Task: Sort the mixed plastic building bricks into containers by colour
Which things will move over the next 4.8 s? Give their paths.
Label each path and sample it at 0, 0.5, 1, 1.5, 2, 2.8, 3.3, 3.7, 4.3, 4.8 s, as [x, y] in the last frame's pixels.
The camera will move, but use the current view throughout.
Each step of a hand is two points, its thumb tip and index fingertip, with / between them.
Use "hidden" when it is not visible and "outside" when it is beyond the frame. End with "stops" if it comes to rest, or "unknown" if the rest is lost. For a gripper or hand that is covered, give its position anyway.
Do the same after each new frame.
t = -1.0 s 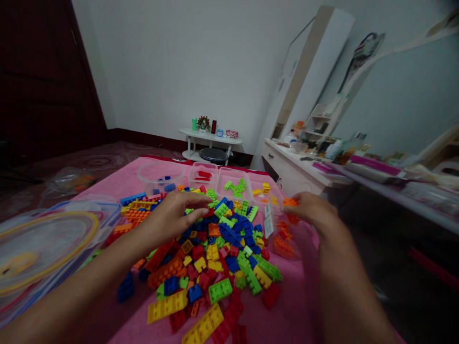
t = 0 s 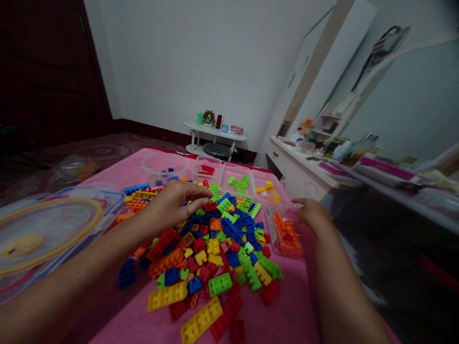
bunch of red bricks: hidden hidden hidden [210, 234] [238, 203] [238, 197] [216, 221] [211, 230] [207, 205] [246, 186]
long yellow brick: [202, 320] [202, 320] [202, 320] [202, 320] [197, 325] [158, 298] stops
left hand: [207, 199]/[214, 197] [178, 222]/[186, 213] [177, 201]/[178, 201] [166, 200]/[167, 201] [222, 317]/[239, 268] [212, 222]/[217, 213] [188, 192]/[191, 185] [190, 228]/[198, 218] [210, 194]/[204, 204] [216, 201]/[218, 198]
right hand: [300, 213]/[294, 201] [273, 201]/[275, 189] [214, 216]/[197, 205] [204, 235]/[195, 228] [231, 210]/[227, 203] [230, 202]/[227, 194] [211, 228]/[207, 218] [208, 237]/[202, 231] [205, 210]/[205, 187] [244, 191]/[241, 179]

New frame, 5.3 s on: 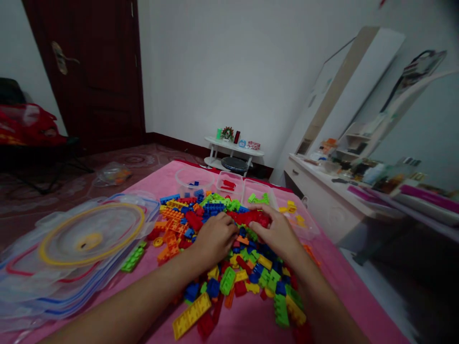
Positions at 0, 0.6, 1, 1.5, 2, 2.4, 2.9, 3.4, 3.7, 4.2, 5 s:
bunch of red bricks: [250, 218] [231, 179] [229, 188] stops
left hand: [237, 235]/[237, 236] [236, 235]/[236, 236] [236, 235]/[236, 236] [237, 237]/[236, 238] [237, 236]/[237, 239] [238, 236]/[241, 238] [238, 236]/[241, 238] [238, 236]/[242, 238] [239, 236]/[241, 238] [237, 237]/[239, 239] [195, 204]/[200, 199]
right hand: [254, 221]/[249, 208] [233, 176]/[236, 168] [232, 180]/[232, 179] [221, 197]/[223, 201] [258, 193]/[255, 191] [323, 258]/[314, 257] [317, 265]/[307, 262] [320, 241]/[314, 240] [277, 221]/[270, 222] [236, 194]/[233, 194] outside/[171, 305]

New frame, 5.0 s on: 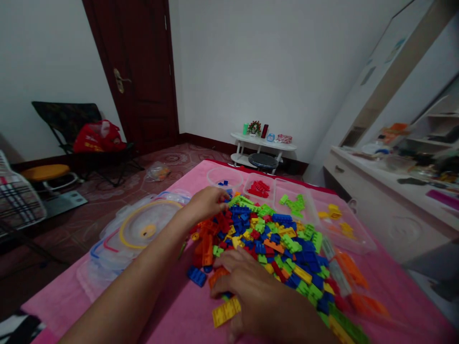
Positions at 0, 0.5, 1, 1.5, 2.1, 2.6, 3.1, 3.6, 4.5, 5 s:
long yellow brick: [227, 311] [245, 260] [254, 223] [263, 225] [380, 241] [363, 277] [363, 277] [361, 257] [358, 235] [348, 230]
long orange brick: hidden [230, 260] [230, 260] [230, 260] [230, 260] [230, 260] [223, 255] [363, 274] [360, 273] hidden
left hand: [227, 206]/[231, 201] [206, 230]/[216, 217] [237, 216]/[238, 208] [264, 238]/[267, 228] [265, 234]/[261, 224] [248, 200]/[246, 191] [246, 199]/[246, 196] [253, 216]/[254, 214] [252, 217]/[253, 217] [239, 193]/[240, 190]
right hand: [222, 342]/[211, 298] [248, 271]/[238, 261] [251, 230]/[248, 220] [260, 235]/[255, 227] [380, 248]/[384, 244] [275, 236]/[268, 227] [218, 266]/[209, 258] [326, 221]/[328, 233] [366, 247]/[376, 252] [289, 208]/[285, 204]

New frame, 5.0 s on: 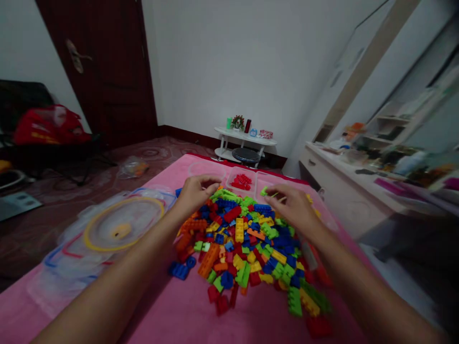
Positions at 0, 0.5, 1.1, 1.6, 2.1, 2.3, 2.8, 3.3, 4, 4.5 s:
handful of orange bricks: hidden [193, 227] [238, 226] [229, 215] [269, 214] [319, 206] hidden hidden [320, 245] [320, 245]
blue brick: hidden hidden hidden hidden hidden hidden hidden [280, 225] [260, 206] [260, 206]
left hand: [219, 185]/[221, 183] [210, 176]/[212, 175] [191, 234]/[194, 222] [218, 212]/[216, 210] [244, 211]/[244, 209] [241, 212]/[243, 214] [242, 224]/[255, 221] [236, 222]/[240, 218] [221, 199]/[227, 195] [220, 222]/[228, 211]
right hand: [267, 197]/[264, 194] [195, 239]/[190, 235] [232, 225]/[226, 214] [233, 219]/[235, 205] [267, 200]/[263, 194] [315, 191]/[310, 185] [298, 234]/[291, 222] [278, 231]/[271, 222] [260, 207]/[255, 197] [256, 206]/[252, 201]

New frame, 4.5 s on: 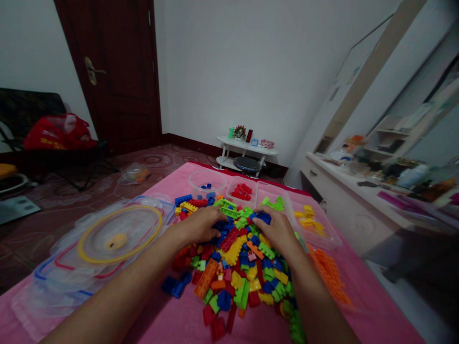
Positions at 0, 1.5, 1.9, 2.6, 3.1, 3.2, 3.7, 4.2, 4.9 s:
bunch of blue bricks: [222, 227] [210, 174] [208, 178] [205, 187] [205, 187] [205, 187] [205, 187] hidden hidden
blue brick: [261, 218] [280, 213] [278, 207] [267, 208] [226, 223] [217, 218] [214, 206] [211, 195] [207, 186]
left hand: [219, 233]/[228, 222] [211, 164]/[218, 166] [225, 187]/[226, 184] [226, 218]/[224, 212] [234, 208]/[239, 211] [229, 207]/[232, 207] [220, 239]/[222, 232] [221, 187]/[221, 192] [243, 234]/[243, 227]
right hand: [256, 218]/[253, 212] [261, 203]/[258, 201] [269, 207]/[275, 197] [260, 206]/[260, 206] [245, 218]/[243, 207] [246, 218]/[243, 212] [243, 221]/[238, 220] [256, 214]/[250, 214] [253, 227]/[248, 213]

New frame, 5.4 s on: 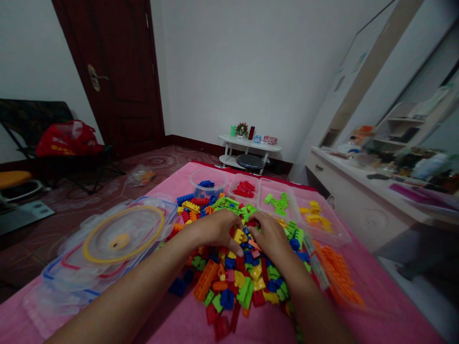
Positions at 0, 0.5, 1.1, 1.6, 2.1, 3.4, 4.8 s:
handful of red bricks: hidden [243, 235] [251, 223] [241, 218] [245, 186] stops
bunch of green bricks: hidden hidden hidden [229, 205] [229, 205] [247, 212] [268, 200]
left hand: [244, 257]/[245, 232] [238, 197]/[233, 208] [241, 199]/[239, 209] [252, 203]/[253, 207] [253, 177]/[251, 174] [247, 203]/[240, 200] [246, 225]/[250, 227]
right hand: [252, 227]/[249, 221] [243, 236]/[235, 228] [248, 225]/[246, 220] [277, 198]/[275, 192] [293, 196]/[290, 189] [252, 218]/[258, 215] [270, 210]/[274, 206]

